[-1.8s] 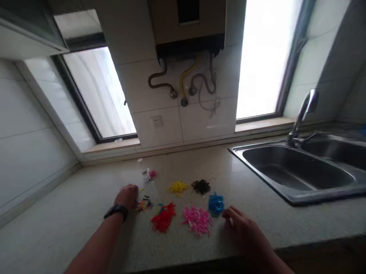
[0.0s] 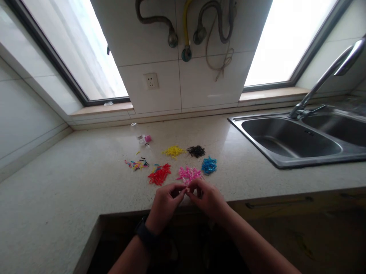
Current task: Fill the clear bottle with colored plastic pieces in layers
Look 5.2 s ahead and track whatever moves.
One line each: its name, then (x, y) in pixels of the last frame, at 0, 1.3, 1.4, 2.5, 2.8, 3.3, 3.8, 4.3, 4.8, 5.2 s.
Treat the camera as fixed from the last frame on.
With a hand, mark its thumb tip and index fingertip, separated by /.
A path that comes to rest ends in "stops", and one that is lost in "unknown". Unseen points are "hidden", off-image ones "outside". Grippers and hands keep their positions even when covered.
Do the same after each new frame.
small yellow plastic piece: (138, 152) (138, 152) (138, 152) (138, 152) (138, 152) (141, 153) (144, 153) (179, 187) (183, 190) (184, 193)
left hand: (187, 191)/(189, 187) (184, 197)/(183, 191) (184, 197)/(182, 191) (180, 200)/(183, 201) (152, 161)/(156, 162) (139, 157)/(141, 155) (143, 154)/(144, 152) (178, 189)/(178, 185) (179, 193)/(179, 189) (178, 194)/(181, 189)
right hand: (188, 194)/(189, 190) (188, 196)/(189, 198) (188, 196)/(189, 198) (212, 160)/(210, 157) (220, 168)/(219, 163) (217, 168)/(217, 165) (218, 167)/(217, 165) (207, 179)/(204, 177) (187, 193)/(186, 192) (186, 197)/(184, 193)

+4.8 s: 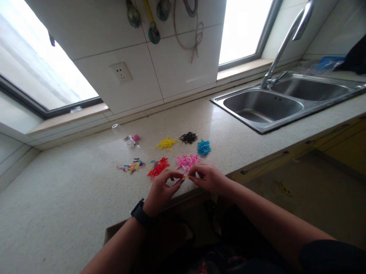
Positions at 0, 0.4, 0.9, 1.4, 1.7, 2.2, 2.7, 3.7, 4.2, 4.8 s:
small yellow plastic piece: (186, 177) (187, 179) (186, 161) (169, 140) hidden hidden hidden hidden hidden hidden
left hand: (183, 181)/(182, 177) (182, 183)/(184, 177) (183, 184)/(185, 176) (184, 185)/(186, 180) (184, 185)/(187, 183) (161, 166)/(164, 165) (155, 166)/(154, 165) (155, 169)/(158, 167) (151, 166)/(151, 167) (149, 167)/(149, 166)
right hand: (191, 179)/(189, 178) (191, 182)/(188, 180) (188, 164)/(188, 164) (170, 142)/(171, 141) (190, 134)/(188, 133) (212, 141)/(210, 139) (211, 142)/(209, 140) stops

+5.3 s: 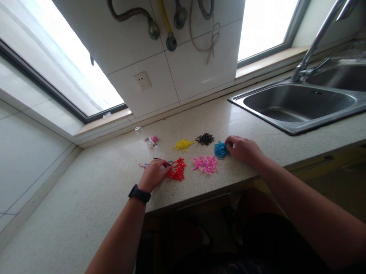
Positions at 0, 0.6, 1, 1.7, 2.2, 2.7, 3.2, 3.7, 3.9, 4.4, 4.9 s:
small blue plastic piece: (171, 162) (170, 163) (170, 162) (154, 157) (154, 158) (177, 161) (194, 180) (221, 153) (226, 150) hidden hidden
left hand: (170, 168)/(171, 167) (169, 165)/(169, 166) (168, 162)/(170, 161) (153, 158)/(153, 158) (155, 157)/(155, 158) (175, 162)/(177, 158) (194, 181)/(188, 177) (190, 174)/(187, 175) (168, 159)/(168, 162) (153, 161)/(155, 159) (153, 162)/(153, 163)
right hand: (229, 145)/(227, 144) (229, 145)/(228, 145) (228, 146)/(227, 145) (228, 145)/(227, 144) (228, 145)/(227, 144) (226, 149)/(222, 148) (203, 180)/(197, 172) (222, 157)/(219, 157) (227, 150)/(226, 149) (230, 149)/(227, 149) (230, 149)/(226, 148)

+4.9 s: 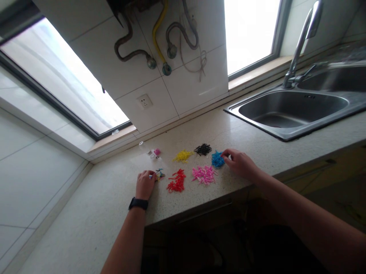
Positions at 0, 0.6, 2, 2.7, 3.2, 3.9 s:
small black plastic piece: hidden hidden (161, 169) (161, 169) (160, 166) (182, 158)
left hand: (155, 174)/(155, 175) (152, 172)/(151, 172) (149, 172)/(150, 171) (144, 178)/(147, 178) stops
right hand: (225, 158)/(222, 158) (226, 159)/(222, 159) (226, 159)/(223, 159) (198, 161)/(194, 160) (162, 169)/(163, 167) (181, 159)/(182, 160)

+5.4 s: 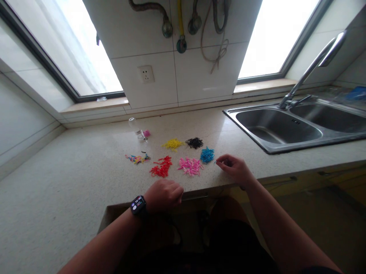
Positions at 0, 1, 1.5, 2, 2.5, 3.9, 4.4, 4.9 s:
small pink plastic piece: hidden hidden hidden (125, 157) (139, 149) hidden hidden hidden
left hand: (179, 194)/(177, 196) (179, 194)/(177, 195) (137, 154)/(139, 151) (124, 157)/(125, 157) (136, 150)/(136, 151) (135, 153)/(136, 154) (127, 152)/(129, 153) (125, 151)/(128, 152)
right hand: (217, 163)/(217, 162) (210, 153)/(210, 153) (211, 152)/(210, 153) (211, 154)/(210, 154) (212, 153)/(210, 154) (211, 154)/(210, 155) (174, 149)/(172, 150) (144, 151)/(147, 150)

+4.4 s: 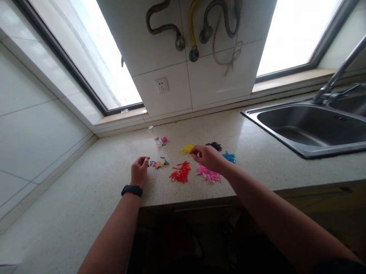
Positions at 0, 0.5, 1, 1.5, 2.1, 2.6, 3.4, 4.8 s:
small black plastic piece: (162, 158) (162, 158) (166, 150) (199, 150) (215, 142) hidden hidden hidden
left hand: (149, 158)/(150, 159) (147, 157)/(149, 158) (147, 158)/(149, 158) (147, 159)/(149, 159) (149, 159)/(150, 160) (148, 159)/(150, 159) (148, 162)/(149, 162) (231, 158)/(229, 159)
right hand: (192, 155)/(190, 156) (163, 157)/(165, 156) (168, 152)/(169, 154) (202, 153)/(203, 151) (218, 144)/(216, 144) (228, 142)/(228, 142) (229, 142)/(228, 142) (233, 139)/(230, 140)

